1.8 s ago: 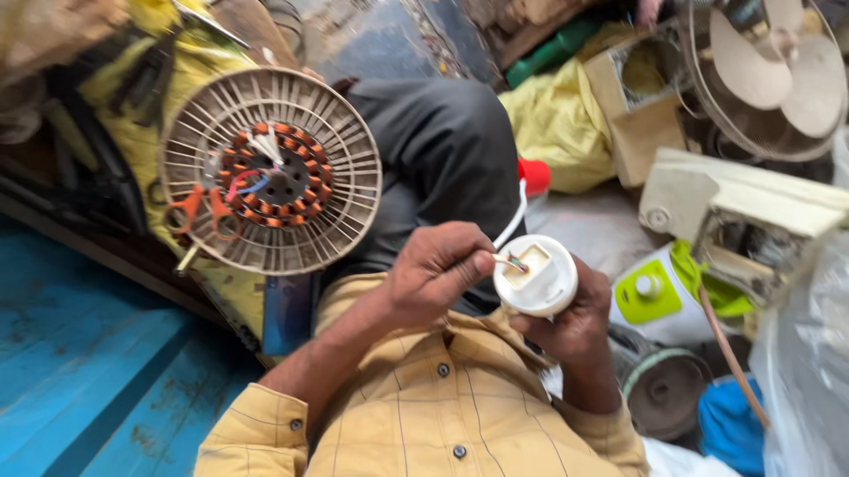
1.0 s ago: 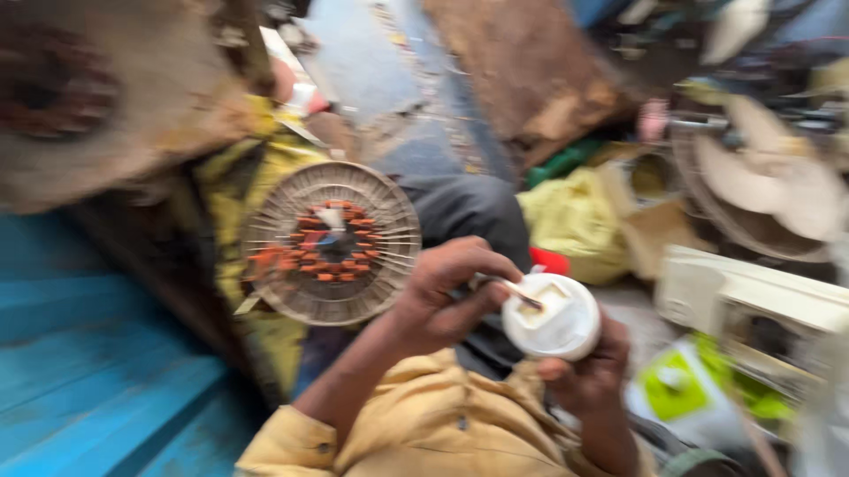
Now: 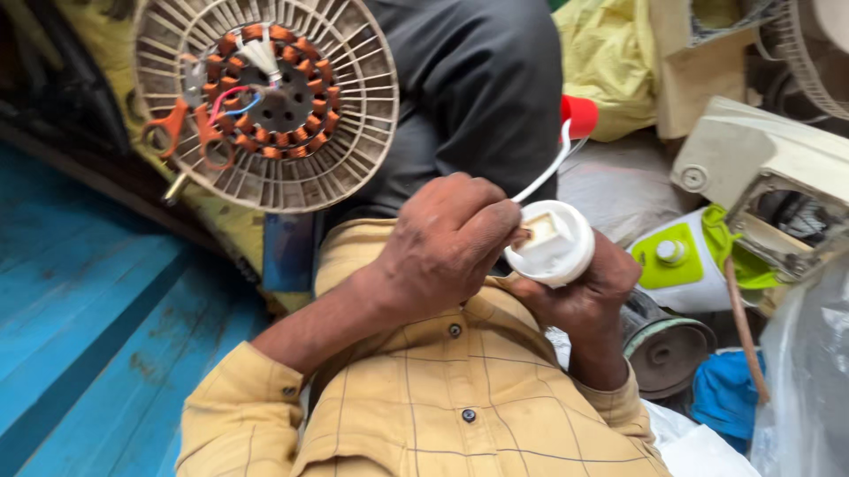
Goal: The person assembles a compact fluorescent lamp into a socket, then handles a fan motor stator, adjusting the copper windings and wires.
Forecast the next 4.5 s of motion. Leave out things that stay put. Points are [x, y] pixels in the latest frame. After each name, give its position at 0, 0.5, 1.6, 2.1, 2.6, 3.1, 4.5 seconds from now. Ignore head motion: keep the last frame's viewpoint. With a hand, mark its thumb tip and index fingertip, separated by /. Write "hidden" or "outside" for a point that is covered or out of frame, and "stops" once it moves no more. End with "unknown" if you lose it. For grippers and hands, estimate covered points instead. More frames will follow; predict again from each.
immersion heater with white head and metal coil: [549, 244] [543, 265] [482, 208] [485, 199] [450, 115] [397, 73] [335, 19]
red plastic cap: [577, 117] [577, 117] [577, 117] [577, 117] [577, 117] [577, 117] [489, 64]
left hand: [514, 232]/[511, 219] [511, 265]/[502, 248] [432, 245]/[448, 197] [428, 247]/[440, 139] [402, 155]/outside [387, 87]/outside outside
right hand: [505, 286]/[539, 222] [575, 325]/[548, 246] [529, 261]/[494, 202] [517, 239]/[474, 194] [497, 125]/[444, 109] [435, 144]/[431, 94] [473, 82]/[490, 46]

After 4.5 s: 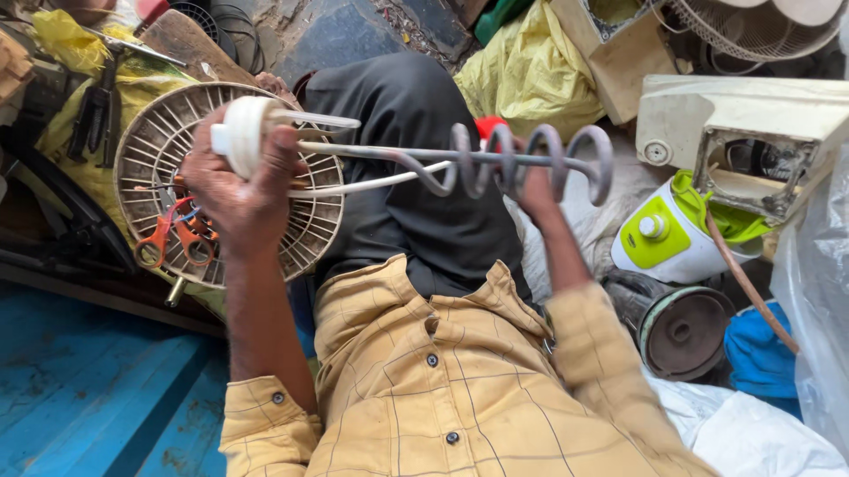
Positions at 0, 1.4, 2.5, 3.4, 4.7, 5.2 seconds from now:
immersion heater with white head and metal coil: [371, 151] [260, 186] [468, 288] [434, 255] [431, 294] [472, 264]
red plastic cap: [492, 133] [416, 256] [542, 180] [451, 231] [469, 231] [462, 263]
left hand: [283, 131]/[268, 111] [202, 136]/[300, 31] [456, 339]/[465, 266] [420, 292]/[437, 246] [403, 372]/[444, 296] [468, 329]/[489, 238]
right hand: [484, 152]/[490, 119] [447, 284]/[419, 217] [510, 171]/[570, 110] [491, 217]/[489, 193] [504, 203]/[543, 156] [516, 209]/[562, 183]

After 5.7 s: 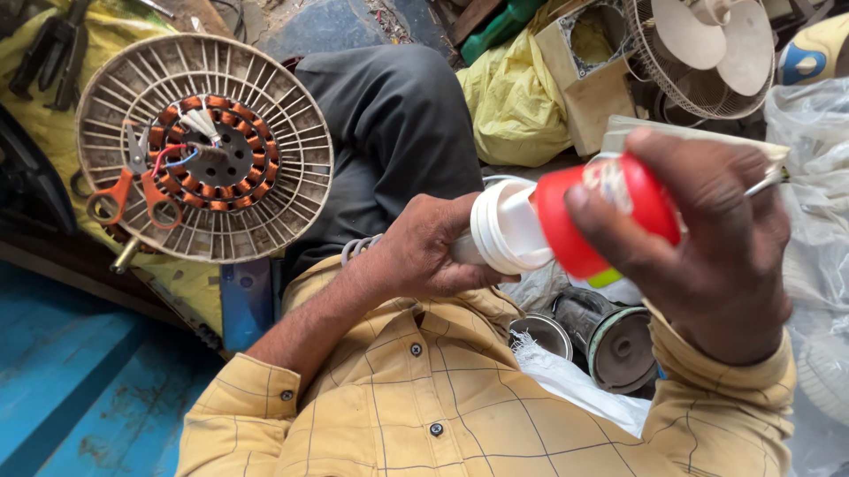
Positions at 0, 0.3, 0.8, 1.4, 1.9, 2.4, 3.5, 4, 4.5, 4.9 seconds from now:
immersion heater with white head and metal coil: [501, 228] [503, 221] [496, 231] [507, 237] [503, 249] [495, 232] [501, 223] [499, 222] [482, 215] [476, 220]
red plastic cap: [605, 215] [615, 191] [581, 222] [571, 228] [576, 236] [551, 219] [549, 209] [539, 210] [520, 199] [521, 203]
left hand: [509, 282]/[522, 205] [508, 284]/[524, 203] [517, 291]/[534, 204] [533, 281]/[545, 211] [525, 290]/[537, 231] [519, 260]/[529, 212] [514, 251]/[530, 196] [513, 248]/[523, 198] [503, 237]/[509, 198] [497, 249]/[501, 211]
right hand: [590, 204]/[570, 198] [626, 238]/[680, 155] [629, 279]/[615, 184] [611, 291]/[577, 207] [616, 291]/[601, 193] [569, 263]/[559, 177] [528, 221]/[538, 171] [515, 215]/[526, 172] [499, 186]/[515, 163] [505, 186]/[512, 166]

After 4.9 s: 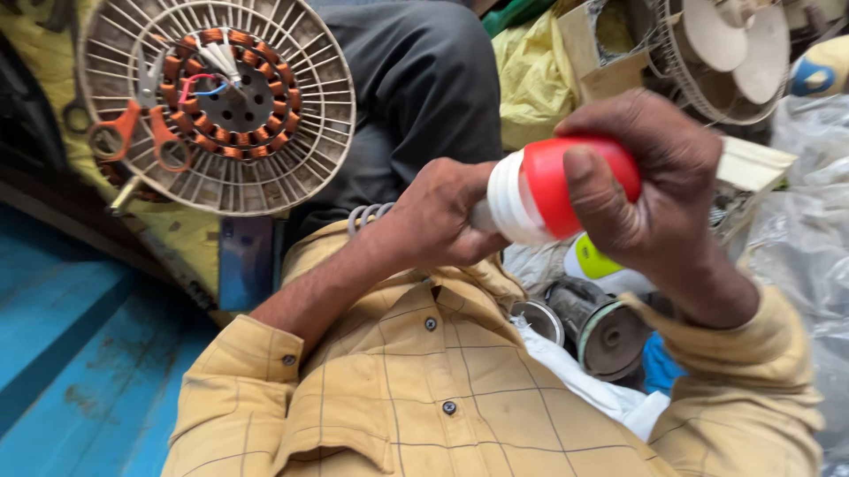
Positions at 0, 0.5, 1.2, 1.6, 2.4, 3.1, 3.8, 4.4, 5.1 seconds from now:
immersion heater with white head and metal coil: [504, 201] [506, 194] [491, 182] [485, 148] [457, 153] [445, 146] [427, 130] [418, 87] [427, 96]
red plastic cap: [578, 183] [567, 175] [543, 161] [539, 105] [509, 69] [521, 54] [500, 29] outside outside
left hand: [526, 238]/[537, 193] [526, 222]/[537, 177] [513, 212]/[520, 168] [524, 201]/[514, 46] [475, 111]/outside [487, 68]/outside [423, 85]/outside [389, 186]/[429, 146] [414, 159]/[368, 52]
right hand: [566, 158]/[569, 135] [539, 155]/[566, 128] [524, 131]/[545, 119] [520, 82]/[549, 43] [521, 176]/[555, 24] [525, 123]/[523, 49] [378, 131]/[393, 106] [444, 86]/[438, 39] [424, 71]/[420, 36]

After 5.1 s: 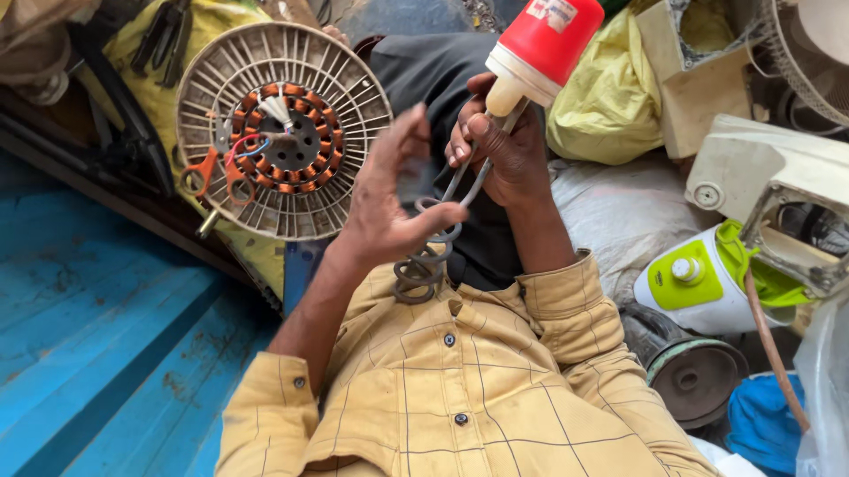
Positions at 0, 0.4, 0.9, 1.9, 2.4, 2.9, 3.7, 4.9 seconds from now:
immersion heater with white head and metal coil: [480, 146] [457, 183] [501, 144] [486, 133] [464, 143] [456, 152] [464, 158] [455, 152]
red plastic cap: [552, 29] [534, 32] [591, 48] hidden hidden hidden hidden [491, 55]
left hand: [461, 219]/[419, 110] [543, 99]/outside [444, 139]/[421, 79] [425, 254]/[461, 195] [460, 226]/[445, 155] [451, 204]/[420, 130] [460, 118]/[464, 109] [459, 103]/[457, 103]
right hand: [477, 123]/[475, 86] [448, 143]/[457, 119] [533, 116]/[514, 73] [518, 117]/[491, 83] [468, 133]/[481, 94] [462, 146]/[475, 101] [461, 146]/[481, 109] [464, 147]/[466, 112]

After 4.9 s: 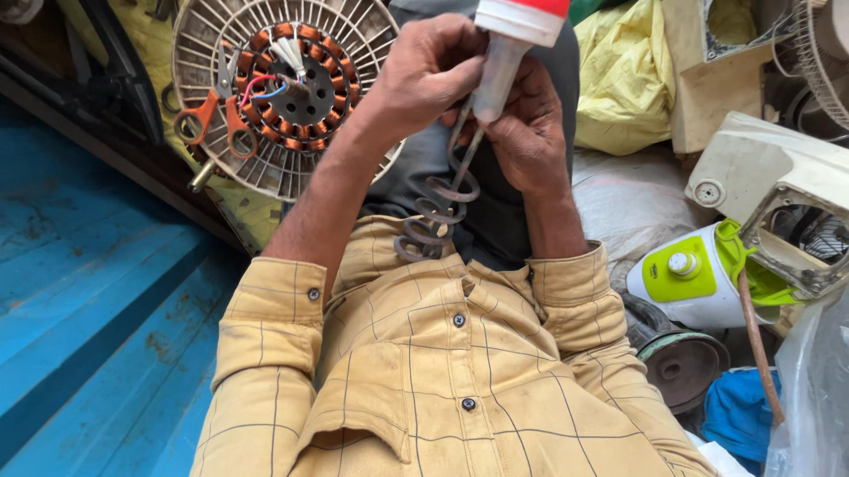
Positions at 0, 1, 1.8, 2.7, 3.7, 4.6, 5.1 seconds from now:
immersion heater with white head and metal coil: [478, 119] [473, 111] [489, 112] [492, 127] [490, 93] [576, 69] [574, 61]
red plastic cap: [536, 5] outside outside [545, 1] outside hidden hidden
left hand: [489, 61]/[485, 62] [463, 115]/[456, 58] [497, 160]/[484, 147] [496, 129]/[490, 73] [483, 213]/[468, 120] [472, 210]/[466, 140] [453, 186]/[454, 118]
right hand: [491, 114]/[497, 72] [493, 100]/[488, 68] [532, 92]/[504, 42] [532, 99]/[508, 50] [566, 113]/[489, 48] [563, 87]/[560, 52] [559, 94]/[507, 75]

